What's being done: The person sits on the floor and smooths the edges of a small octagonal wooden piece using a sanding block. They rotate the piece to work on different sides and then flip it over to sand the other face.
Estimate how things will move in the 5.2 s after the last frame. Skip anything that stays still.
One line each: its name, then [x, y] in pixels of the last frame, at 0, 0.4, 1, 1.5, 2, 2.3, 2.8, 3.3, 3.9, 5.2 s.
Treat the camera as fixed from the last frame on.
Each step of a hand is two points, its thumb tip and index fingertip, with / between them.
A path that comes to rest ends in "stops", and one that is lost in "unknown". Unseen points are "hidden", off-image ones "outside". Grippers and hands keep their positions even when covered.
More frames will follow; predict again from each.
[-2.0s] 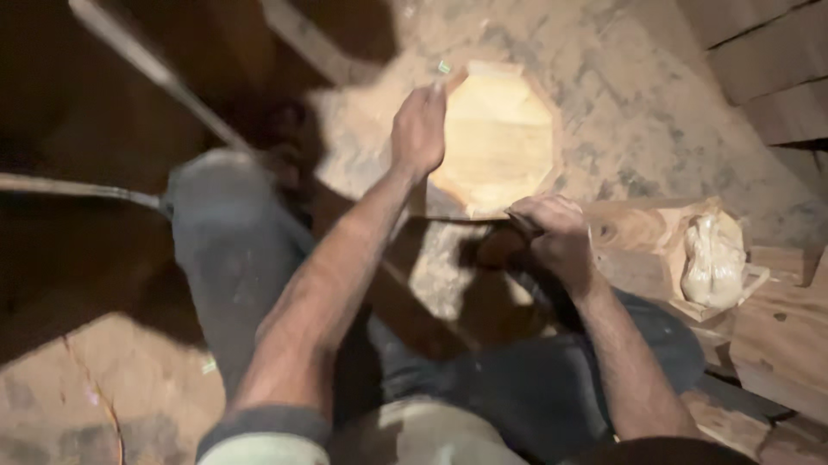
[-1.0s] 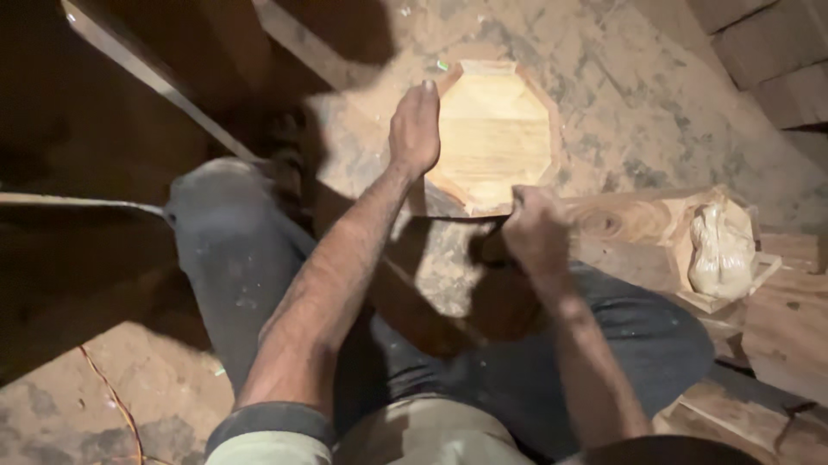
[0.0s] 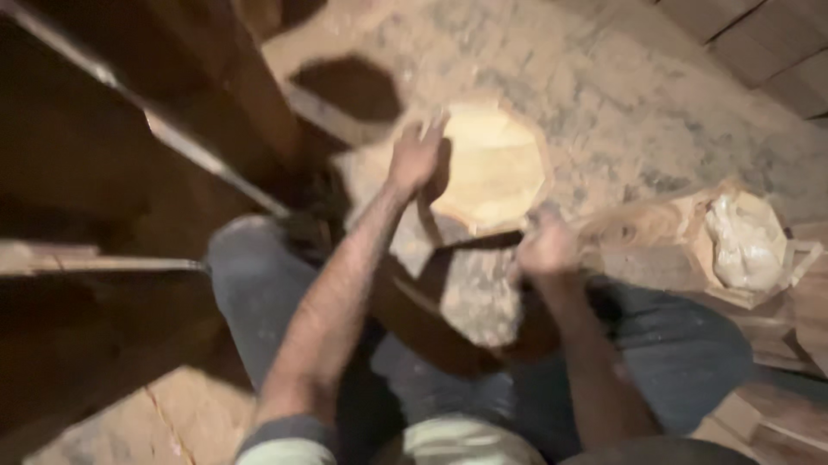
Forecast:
octagonal wooden piece: [484, 171] [480, 171] [480, 171] [480, 171] [480, 171] [471, 177] [476, 177] [501, 217] [471, 181] [483, 166]
small dark scraper with putty: [533, 220] [540, 223] [490, 236] [502, 252] [580, 184] [575, 195] [554, 208] [561, 207] [540, 155] [565, 117]
left hand: [438, 120]/[430, 120] outside unknown
right hand: [528, 236]/[524, 217] [527, 231]/[535, 213] [492, 247]/[492, 219] [508, 257]/[502, 241] [583, 184]/[590, 172] [581, 199]/[583, 186] [564, 211]/[566, 198] [561, 205]/[564, 195] [537, 145]/[546, 131] [581, 103]/[574, 87]

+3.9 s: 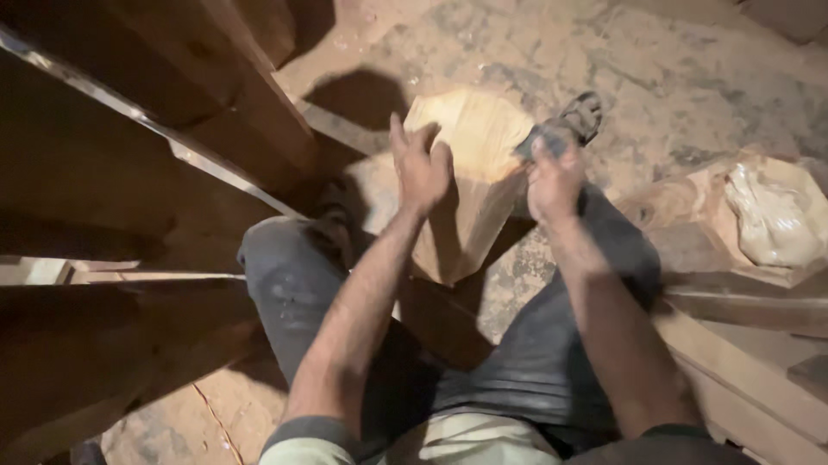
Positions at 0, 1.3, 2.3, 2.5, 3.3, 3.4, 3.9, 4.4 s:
octagonal wooden piece: [466, 174] [488, 160] [443, 205] [445, 198] stops
small dark scraper with putty: [541, 142] [574, 101] [564, 218] [569, 218] [538, 192] [539, 192] [543, 193] [541, 202]
left hand: [442, 142]/[435, 122] [378, 189]/[397, 187] [379, 216]/[339, 212] [378, 198]/[335, 192] [378, 186]/[334, 185] [378, 184]/[335, 184] [381, 187]/[340, 185] [383, 189]/[342, 187]
right hand: [537, 133]/[545, 118] [588, 85]/[581, 70] [567, 220]/[570, 212] [571, 220]/[572, 207] [539, 212]/[524, 193] [538, 215]/[524, 194] [541, 217]/[529, 192] [527, 228]/[517, 199]

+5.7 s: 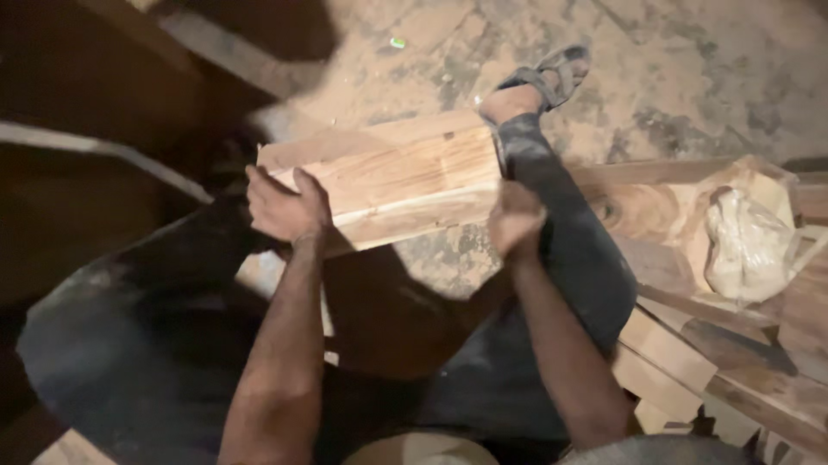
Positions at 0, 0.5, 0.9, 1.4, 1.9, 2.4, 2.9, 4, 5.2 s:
octagonal wooden piece: [386, 183] [379, 183] [377, 184] [382, 180] [382, 180] [386, 177] [389, 177] [407, 173] [395, 152]
small dark scraper with putty: [491, 189] [491, 188] [491, 187] [492, 184] [494, 188] [471, 193] [469, 189] [530, 181] [345, 176]
left hand: [297, 160]/[236, 154] [290, 161]/[228, 155] [284, 160]/[223, 153] [289, 157]/[228, 152] [296, 156]/[235, 151] [296, 153]/[235, 147] [300, 156]/[237, 150] [272, 188]/[296, 180] [273, 178]/[287, 184]
right hand: [491, 194]/[498, 173] [472, 197]/[467, 185] [489, 185]/[492, 169] [497, 196]/[491, 176] [489, 204]/[488, 177] [477, 203]/[468, 184] [472, 188]/[467, 173] [524, 177]/[522, 169] [346, 173]/[335, 168]

